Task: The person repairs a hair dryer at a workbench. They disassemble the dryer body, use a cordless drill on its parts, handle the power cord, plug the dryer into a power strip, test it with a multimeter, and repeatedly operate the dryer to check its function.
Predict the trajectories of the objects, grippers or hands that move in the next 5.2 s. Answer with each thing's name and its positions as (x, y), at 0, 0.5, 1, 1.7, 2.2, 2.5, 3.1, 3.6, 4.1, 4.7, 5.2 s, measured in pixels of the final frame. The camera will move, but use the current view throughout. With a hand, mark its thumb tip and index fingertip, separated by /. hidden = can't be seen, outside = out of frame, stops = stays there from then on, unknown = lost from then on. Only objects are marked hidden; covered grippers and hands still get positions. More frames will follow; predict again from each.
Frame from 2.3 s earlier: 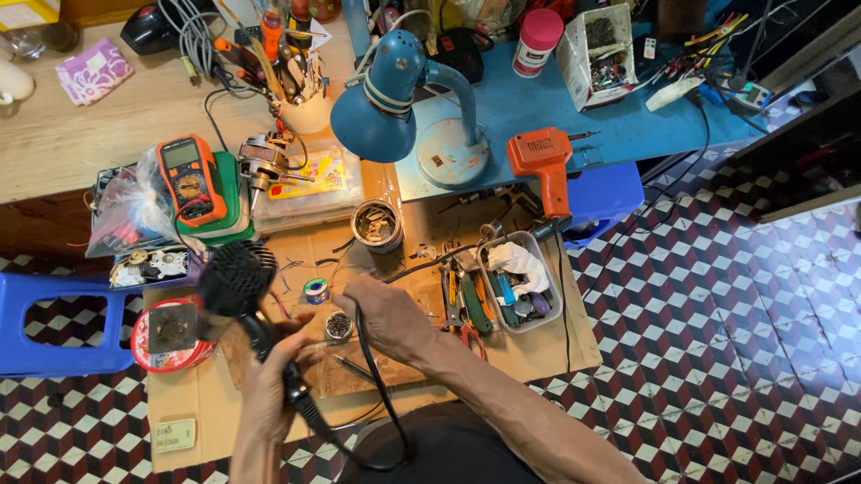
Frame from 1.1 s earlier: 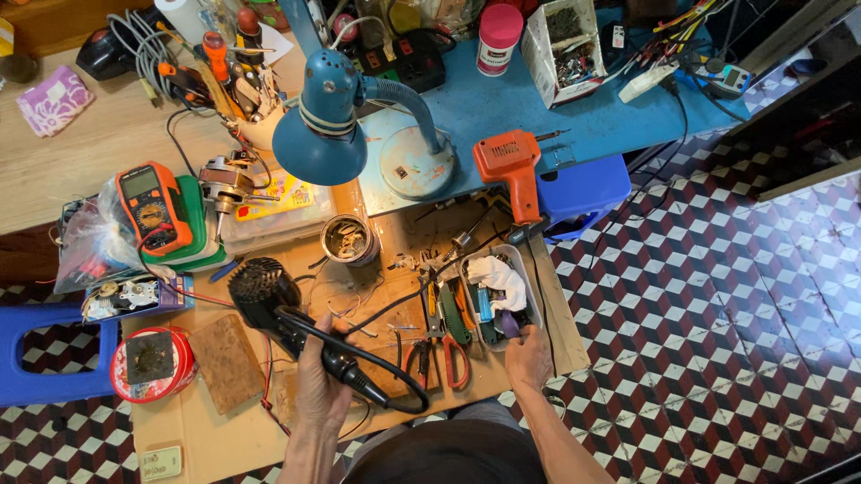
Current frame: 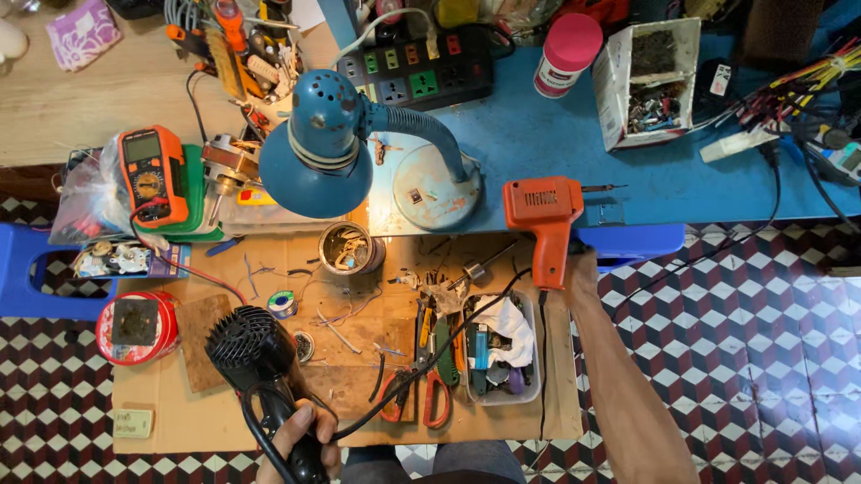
black hair dryer with power cord: (258, 366) (240, 350) (91, 387) (97, 395) (125, 372) (135, 379) (147, 398) (190, 396) (214, 387) (109, 354) (74, 344)
white cloth: (509, 327) (509, 327) (509, 327) (580, 393) (590, 436) (549, 307) (503, 322) (506, 312) (500, 313) stops
left hand: (306, 407)/(317, 428) (271, 428)/(282, 433) (97, 379)/(115, 397) (120, 406)/(132, 424) (146, 382)/(165, 393) (164, 397)/(179, 399) (179, 422)/(197, 421) (213, 416)/(225, 408) (239, 410)/(251, 417) (113, 375)/(126, 389) (140, 392)/(151, 393)
right hand: (552, 236)/(553, 236) (548, 289)/(549, 283) (676, 387)/(678, 382) (559, 404)/(572, 399) (589, 445)/(582, 430) (501, 317)/(505, 318) (498, 330)/(511, 302) (507, 337)/(508, 342) (483, 341)/(494, 313) outside (473, 470)/(464, 462)

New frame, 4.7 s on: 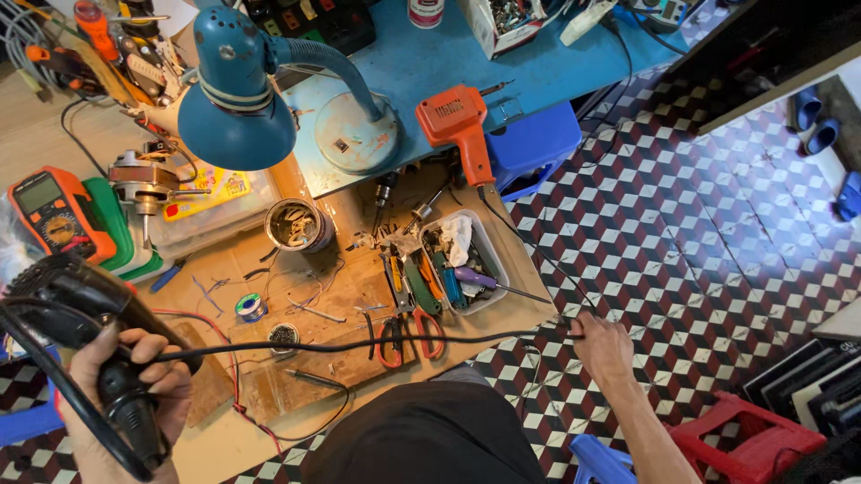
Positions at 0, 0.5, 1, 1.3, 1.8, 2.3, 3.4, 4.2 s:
black hair dryer with power cord: (91, 320) (46, 331) (112, 304) (5, 295) (4, 285) (227, 259) (294, 250) (260, 252)
left hand: (103, 338)/(123, 351) (138, 357)/(148, 361) (192, 333)/(221, 332) (106, 319)/(121, 329) (119, 330)/(128, 352) (310, 311)/(305, 310) (357, 252)/(359, 262) (335, 260)/(343, 273)
right hand: (574, 330)/(579, 326) (475, 330)/(465, 331) (294, 366)/(306, 357) (472, 324)/(488, 327) (553, 261)/(563, 270) (376, 3)/outside (328, 7)/outside (383, 33)/outside

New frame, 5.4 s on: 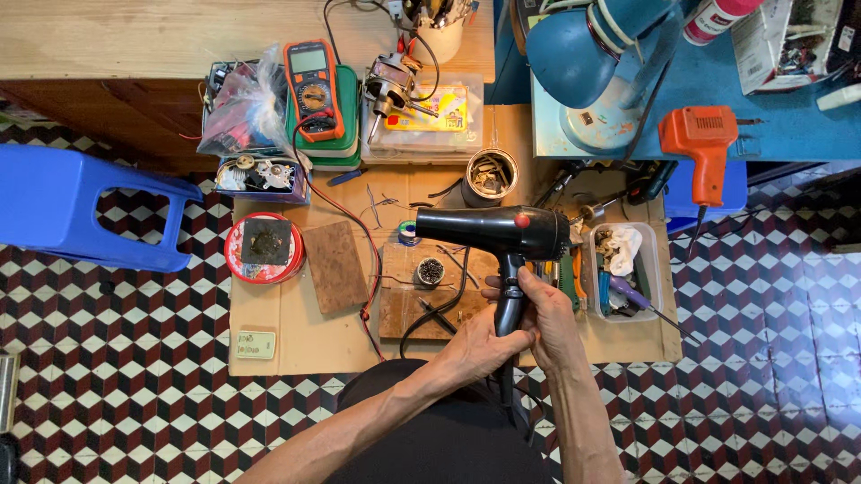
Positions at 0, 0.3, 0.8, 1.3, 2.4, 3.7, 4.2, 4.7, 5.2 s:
black hair dryer with power cord: (509, 235) (508, 237) (554, 239) (507, 260) (492, 277) (508, 253) (515, 249) (511, 251) (505, 256)
left hand: (531, 334)/(519, 336) (527, 343)/(516, 328) (438, 261)/(436, 259) (398, 219)/(436, 230) (412, 258)/(427, 267) (401, 192)/(442, 207) (374, 194)/(407, 198) (400, 211)/(437, 216) (397, 202)/(438, 213)
right hand: (527, 271)/(502, 273) (526, 291)/(498, 290) (548, 321)/(543, 320) (508, 348)/(510, 346) (509, 336)/(504, 315) (535, 292)/(513, 290) (539, 294)/(517, 293) (523, 300)/(519, 291) (518, 304)/(510, 297)

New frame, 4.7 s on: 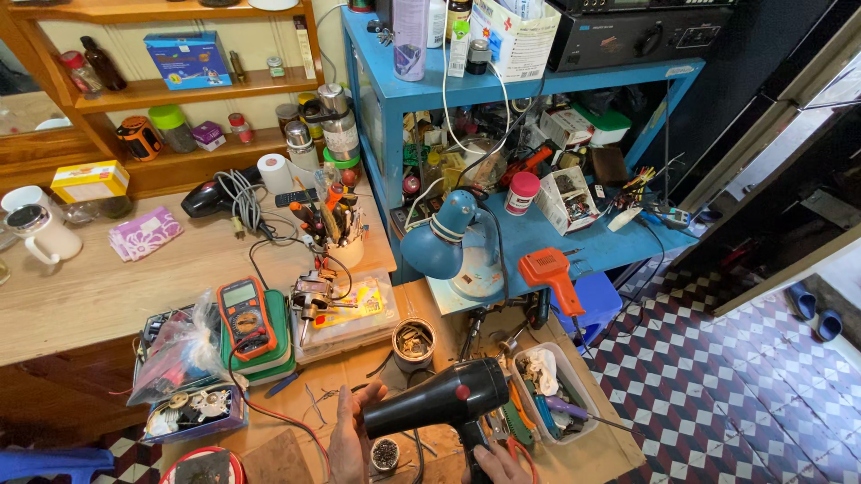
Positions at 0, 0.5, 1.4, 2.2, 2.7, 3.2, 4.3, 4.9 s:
black hair dryer with power cord: (451, 398) (446, 405) (443, 406) (441, 408) (441, 407) (442, 409) (453, 424) (444, 426)
left hand: (339, 392)/(376, 386) (334, 384)/(374, 383) (334, 387)/(376, 385) (332, 390)/(375, 386) (331, 389)/(375, 386) (333, 392)/(376, 388) (335, 409)/(380, 403) (328, 413)/(374, 406)
right hand: (475, 442)/(472, 436) (472, 447)/(466, 445) (473, 448)/(466, 440) (483, 448)/(467, 441) (482, 448)/(465, 449) (486, 451)/(469, 450) (501, 478)/outside outside/(458, 471)

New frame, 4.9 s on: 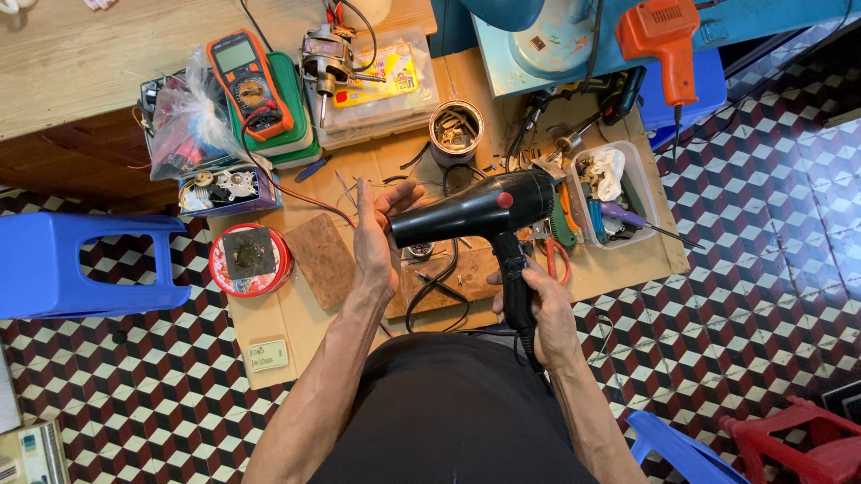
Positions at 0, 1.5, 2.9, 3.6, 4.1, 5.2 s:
black hair dryer with power cord: (491, 210) (499, 203) (484, 193) (489, 189) (482, 206) (487, 212)
left hand: (358, 186)/(411, 184) (369, 180)/(421, 183) (356, 171)/(410, 174) (364, 169)/(410, 169) (359, 189)/(400, 183) (360, 195)/(410, 189)
right hand: (531, 270)/(502, 254) (537, 253)/(507, 276) (514, 235)/(495, 220) (528, 252)/(500, 246) (518, 266)/(493, 254) (511, 263)/(495, 266)

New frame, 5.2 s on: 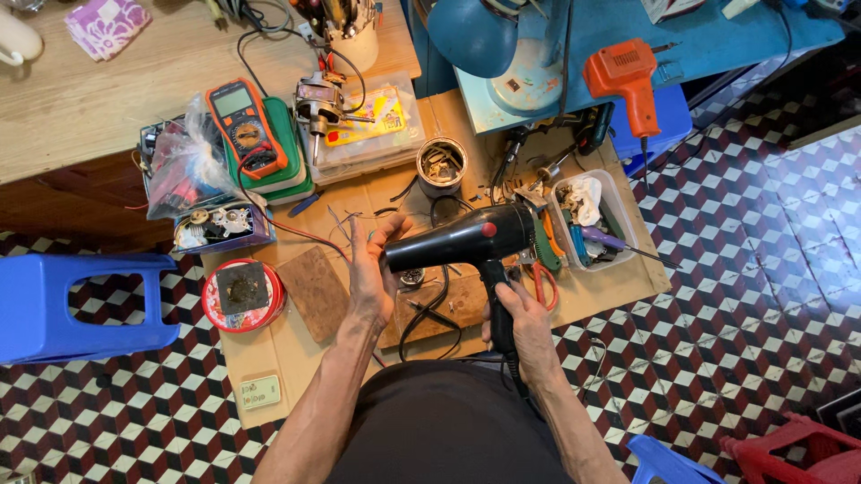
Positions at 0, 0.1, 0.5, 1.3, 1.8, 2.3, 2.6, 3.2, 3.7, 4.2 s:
black hair dryer with power cord: (478, 238) (479, 239) (491, 233) (564, 219) (551, 225) (538, 194) (531, 187) (557, 164) (557, 164) hidden
left hand: (350, 225)/(401, 218) (352, 226)/(403, 219) (364, 210)/(416, 207) (556, 226)/(566, 231) (559, 217)/(532, 208) (538, 207)/(513, 217) (529, 202)/(493, 212) (603, 183)/(573, 186) (762, 88)/(735, 82) outside
right hand: (504, 289)/(489, 292) (503, 289)/(489, 294) (508, 274)/(498, 282) (573, 246)/(571, 223) (663, 253)/(652, 243) (714, 229)/(718, 221) outside/(828, 131) outside outside outside

